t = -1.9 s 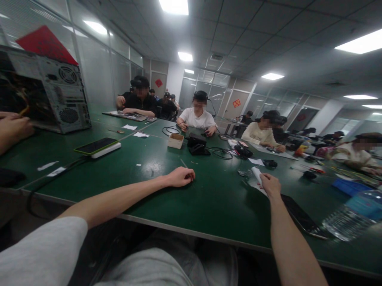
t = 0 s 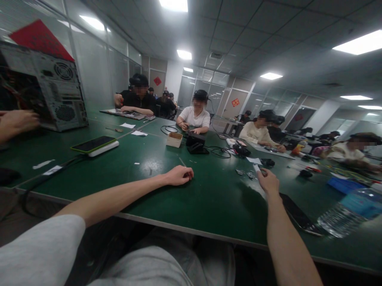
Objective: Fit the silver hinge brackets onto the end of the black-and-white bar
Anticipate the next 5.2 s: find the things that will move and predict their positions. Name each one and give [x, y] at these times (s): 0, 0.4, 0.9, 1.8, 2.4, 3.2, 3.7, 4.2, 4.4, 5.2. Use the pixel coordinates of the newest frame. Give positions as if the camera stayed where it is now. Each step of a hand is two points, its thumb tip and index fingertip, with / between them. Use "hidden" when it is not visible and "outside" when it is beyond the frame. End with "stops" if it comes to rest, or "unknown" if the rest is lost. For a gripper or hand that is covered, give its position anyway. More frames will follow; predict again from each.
black-and-white bar: [258, 171] [255, 176] [248, 167] [192, 191] stops
silver hinge brackets: [244, 173] [244, 173] [244, 173] [244, 173] [244, 173] [244, 173] [237, 168] [213, 176] stops
right hand: [258, 171]/[261, 169] [256, 179]/[256, 172] [244, 170]/[246, 165] [224, 175]/[221, 176] [265, 181]/[266, 176] [255, 166]/[255, 169] [235, 168]/[235, 166] [209, 177]/[207, 170] [221, 170]/[220, 165] [244, 176]/[244, 179]

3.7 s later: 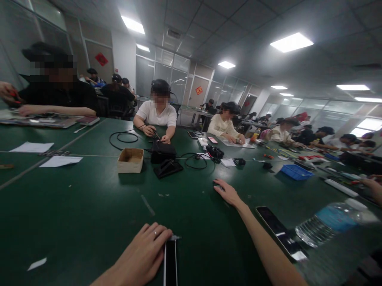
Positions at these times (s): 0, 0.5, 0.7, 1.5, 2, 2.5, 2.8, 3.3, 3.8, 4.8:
silver hinge brackets: [217, 185] [195, 218] stops
right hand: [216, 187]/[214, 182] [190, 224]/[186, 208] [203, 203]/[201, 193] [227, 196]/[226, 196] [213, 199]/[207, 198] [233, 196]/[229, 194] [225, 201]/[223, 199] [227, 201]/[224, 201] [227, 201]/[225, 202] [226, 203]/[223, 198]

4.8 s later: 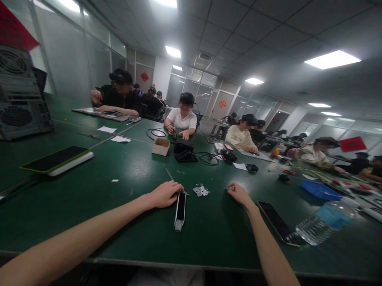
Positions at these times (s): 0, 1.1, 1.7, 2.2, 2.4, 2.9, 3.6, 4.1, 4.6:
silver hinge brackets: [201, 191] [187, 190] stops
bunch of small screws: [229, 188] [196, 191] [195, 192] [197, 192] stops
right hand: [230, 192]/[228, 188] [198, 192]/[196, 193] [199, 196]/[195, 194] [202, 194]/[200, 194] [202, 192]/[200, 193] [204, 189]/[202, 190] [205, 191]/[205, 192] [204, 188]/[201, 188] [204, 187]/[201, 188]

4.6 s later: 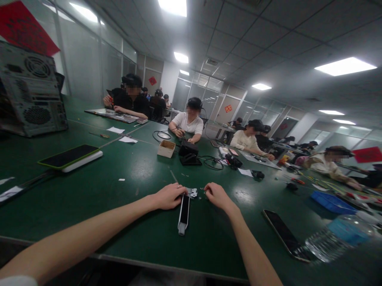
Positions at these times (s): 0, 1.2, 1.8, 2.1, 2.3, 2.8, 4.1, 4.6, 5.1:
right hand: [208, 191]/[205, 192] [209, 197]/[206, 197] [204, 191]/[203, 193] [198, 197]/[196, 197] [197, 199]/[195, 199] [198, 194]/[196, 195] [197, 199]/[194, 200] stops

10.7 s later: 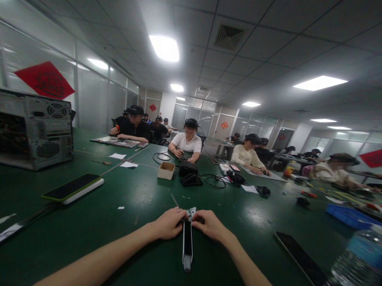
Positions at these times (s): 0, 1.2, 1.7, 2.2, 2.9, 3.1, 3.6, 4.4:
right hand: [193, 224]/[192, 223] [212, 218]/[209, 217] [219, 209]/[217, 209] [215, 216]/[214, 214] [216, 216]/[213, 215] [217, 216]/[215, 217] [215, 214]/[215, 217] [204, 217]/[204, 218]

